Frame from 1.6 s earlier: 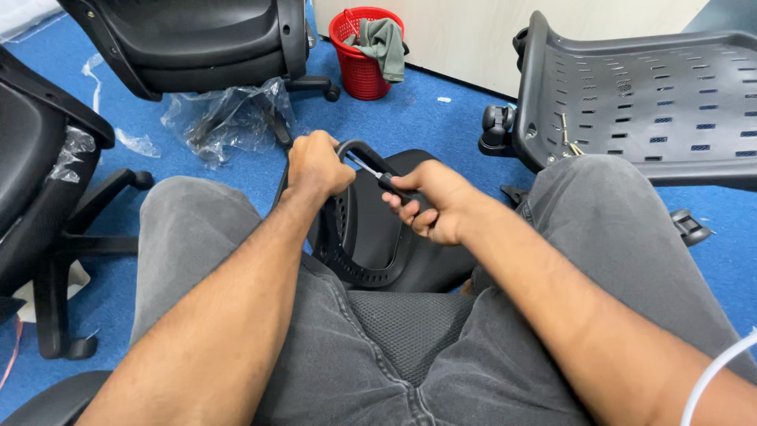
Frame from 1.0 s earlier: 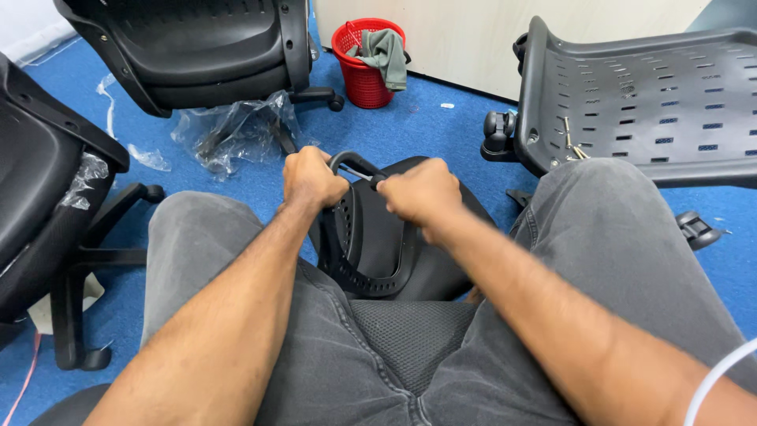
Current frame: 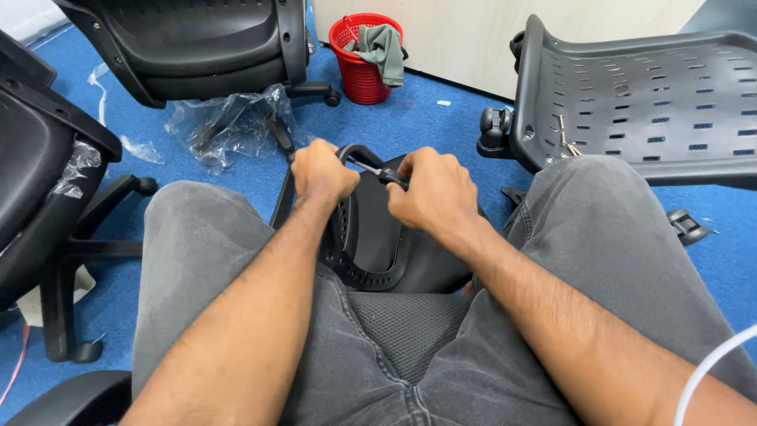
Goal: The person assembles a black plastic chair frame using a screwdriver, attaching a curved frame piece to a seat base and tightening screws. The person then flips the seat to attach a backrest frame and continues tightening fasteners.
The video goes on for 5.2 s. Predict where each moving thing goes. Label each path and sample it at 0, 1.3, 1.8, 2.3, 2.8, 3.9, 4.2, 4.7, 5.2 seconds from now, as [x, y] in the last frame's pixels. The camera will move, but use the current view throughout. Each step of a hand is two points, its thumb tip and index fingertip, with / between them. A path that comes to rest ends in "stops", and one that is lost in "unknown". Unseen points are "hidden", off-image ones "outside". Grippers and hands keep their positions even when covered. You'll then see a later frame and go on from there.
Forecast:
black-handled screwdriver: [388, 176] [387, 174] [386, 187] [390, 174] [393, 172] [395, 178] [394, 178] [390, 177] [403, 162]
thin black perforated armrest frame: [352, 225] [351, 226] [356, 225] [352, 227] [353, 227] [352, 224] [352, 223] [350, 222] [366, 210]
left hand: [347, 175]/[343, 168] [344, 174]/[341, 166] [345, 174]/[338, 158] [347, 176]/[347, 162] [344, 176]/[346, 166] [346, 175]/[348, 160] [344, 177]/[346, 162] [346, 173]/[346, 158] [338, 162]/[331, 148]
right hand: [396, 190]/[409, 178] [393, 189]/[401, 178] [390, 186]/[389, 200] [392, 186]/[396, 173] [400, 184]/[396, 165] [399, 185]/[404, 186] [401, 181]/[402, 189] [401, 168]/[395, 181] [423, 152]/[413, 167]

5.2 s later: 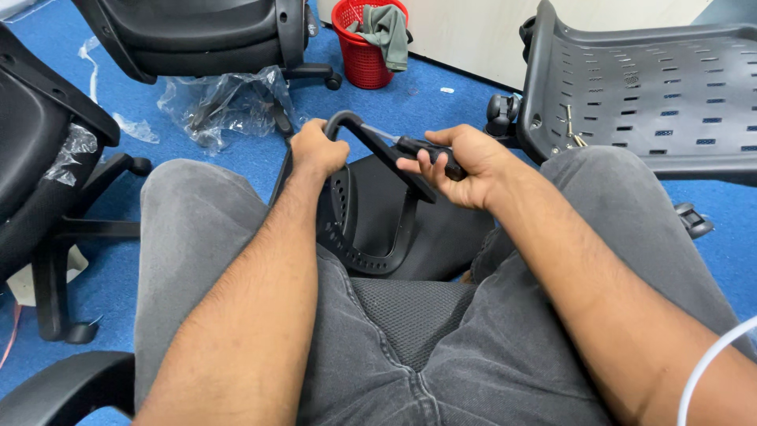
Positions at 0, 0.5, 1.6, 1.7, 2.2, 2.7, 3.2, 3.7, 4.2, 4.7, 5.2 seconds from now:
black-handled screwdriver: [407, 146] [434, 151] [482, 121] [485, 121] [482, 130] [455, 154] [414, 191] [386, 214] [389, 215] [386, 220] [369, 224]
thin black perforated armrest frame: [367, 195] [411, 219] [400, 144] [390, 161] [401, 173] [402, 191] [417, 185] [410, 200] stops
thick black perforated armrest frame: [284, 175] [284, 175] [284, 175] [284, 175] [284, 175] [284, 175] [284, 175] [284, 175] [340, 174] [341, 176] [329, 160]
left hand: [339, 145]/[332, 131] [438, 177]/[420, 158] [371, 148]/[366, 149] [394, 189]/[389, 192] [406, 190]/[403, 196] [395, 233]/[387, 238] [427, 245]/[427, 250] [353, 251]/[366, 270] [317, 266]/[325, 272] [320, 271]/[325, 273] [315, 265]/[327, 267]
right hand: [427, 136]/[416, 151] [436, 134]/[445, 150] [494, 115]/[482, 122] [496, 118]/[486, 122] [491, 128]/[480, 131] [467, 151]/[455, 154] [419, 190]/[411, 204] [391, 210]/[385, 225] [396, 212]/[388, 225] [393, 216]/[386, 230] [372, 221]/[363, 233]

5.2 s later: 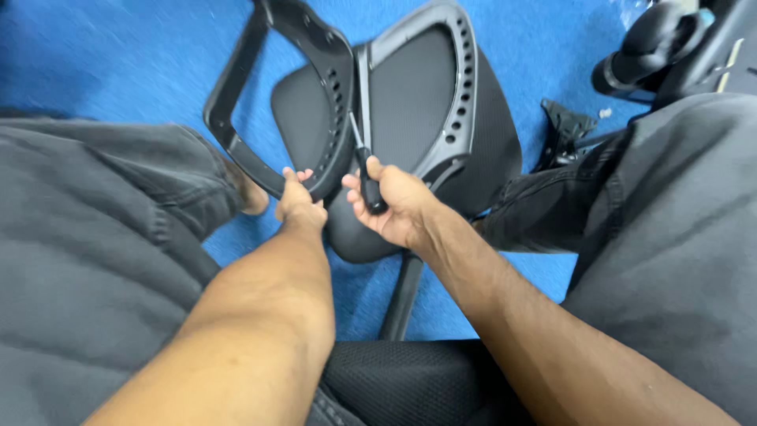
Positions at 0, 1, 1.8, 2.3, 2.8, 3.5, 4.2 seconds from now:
black-handled screwdriver: [363, 161] [463, 197] [610, 160] [611, 144] [624, 86] outside outside
thick black perforated armrest frame: [282, 101] hidden hidden hidden hidden [389, 310] outside
left hand: [287, 174]/[303, 179] [307, 96]/[313, 89] outside/[336, 11] [334, 44]/[394, 44] [427, 81]/[421, 33] [412, 141]/[392, 157] [416, 178]/[399, 188]
right hand: [369, 158]/[352, 171] [469, 78]/[458, 154] [627, 79]/[631, 62] [598, 72]/[606, 17] [589, 15]/[544, 85] outside [717, 126]/[747, 138]

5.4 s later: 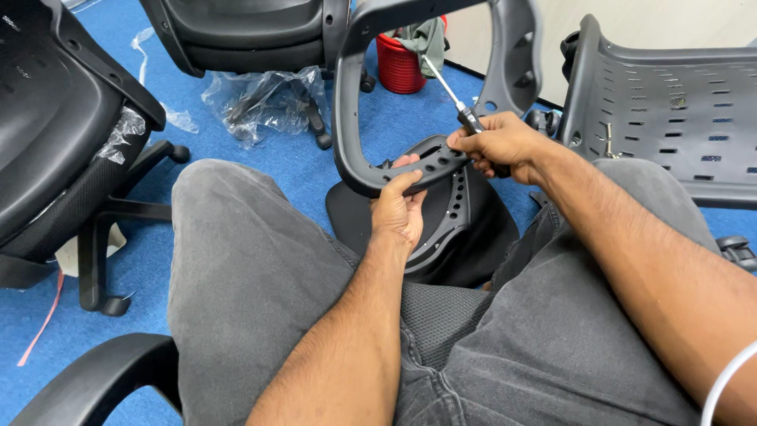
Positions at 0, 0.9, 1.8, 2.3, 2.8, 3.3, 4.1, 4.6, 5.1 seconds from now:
black-handled screwdriver: [467, 118] [477, 126] [494, 111] [529, 165] [553, 204] [557, 201] [608, 140] [638, 84] [680, 100]
thick black perforated armrest frame: [428, 89] [487, 81] [540, 88] [592, 181] [637, 199] [630, 200] [630, 199] [657, 203] [631, 195]
left hand: [417, 175]/[406, 160] [432, 173]/[429, 156] [394, 161]/[413, 152] [417, 171]/[439, 170] [443, 177]/[463, 178] [451, 142]/[457, 165] [479, 152]/[481, 171] [487, 147]/[491, 168] [491, 137]/[497, 159]
right hand: [451, 144]/[457, 150] [465, 159]/[471, 155] [510, 110]/[509, 99] [544, 148]/[553, 154] [525, 201]/[545, 215] [537, 195]/[549, 207] [620, 117]/[624, 141] [690, 17]/outside [732, 33]/outside

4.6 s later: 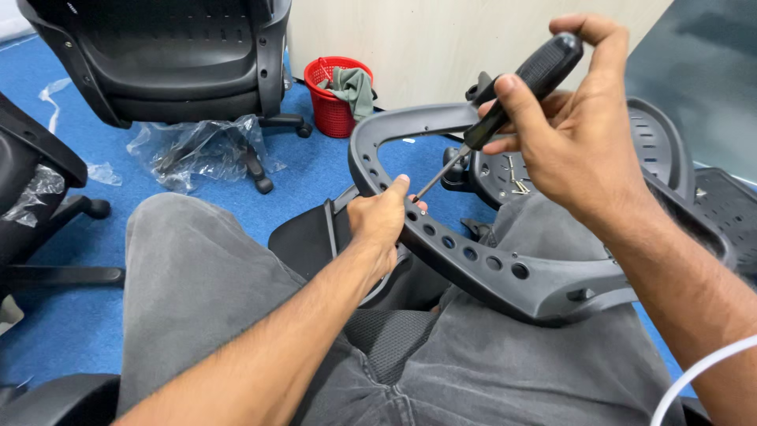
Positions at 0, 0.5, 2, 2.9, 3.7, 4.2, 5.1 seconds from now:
black-handled screwdriver: [487, 125] [502, 134] [479, 145] [483, 145] [480, 138] [479, 127] [474, 129]
thick black perforated armrest frame: [532, 213] [513, 208] [511, 205] [510, 206] [509, 210] [521, 204] [517, 207]
right hand: [506, 83]/[551, 28] [521, 94]/[554, 44] [502, 115]/[534, 73] [510, 118]/[540, 79] [511, 110]/[533, 50] [494, 90]/[503, 44] [479, 79]/[496, 61]

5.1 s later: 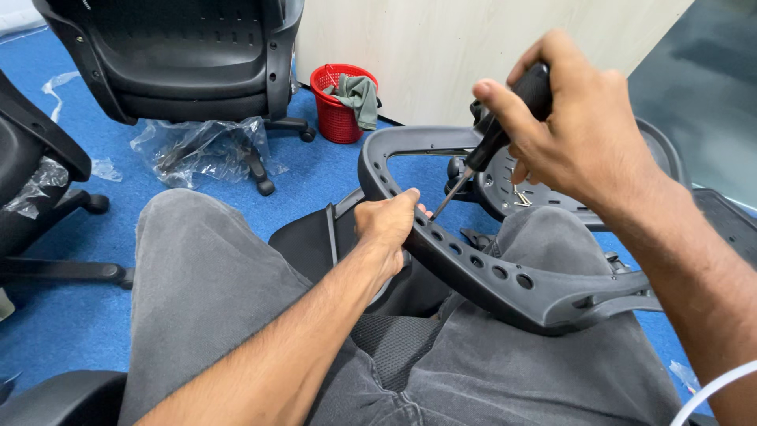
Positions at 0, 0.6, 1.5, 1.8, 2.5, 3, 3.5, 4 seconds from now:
black-handled screwdriver: [488, 146] [495, 141] [496, 146] [495, 154] [502, 156] [499, 158] [503, 147] [503, 147]
left hand: [417, 195]/[421, 206] [430, 203]/[427, 211] [428, 208]/[423, 212] [427, 209]/[423, 215] [428, 214]/[420, 217] [424, 216]/[418, 219] [427, 208]/[417, 213] [434, 209]/[423, 210]
right hand: [497, 98]/[514, 81] [496, 99]/[515, 57] [515, 94]/[537, 86] [498, 90]/[530, 95] [521, 101]/[532, 105] [521, 126]/[525, 98] [509, 91]/[544, 98] [523, 146]/[516, 128]

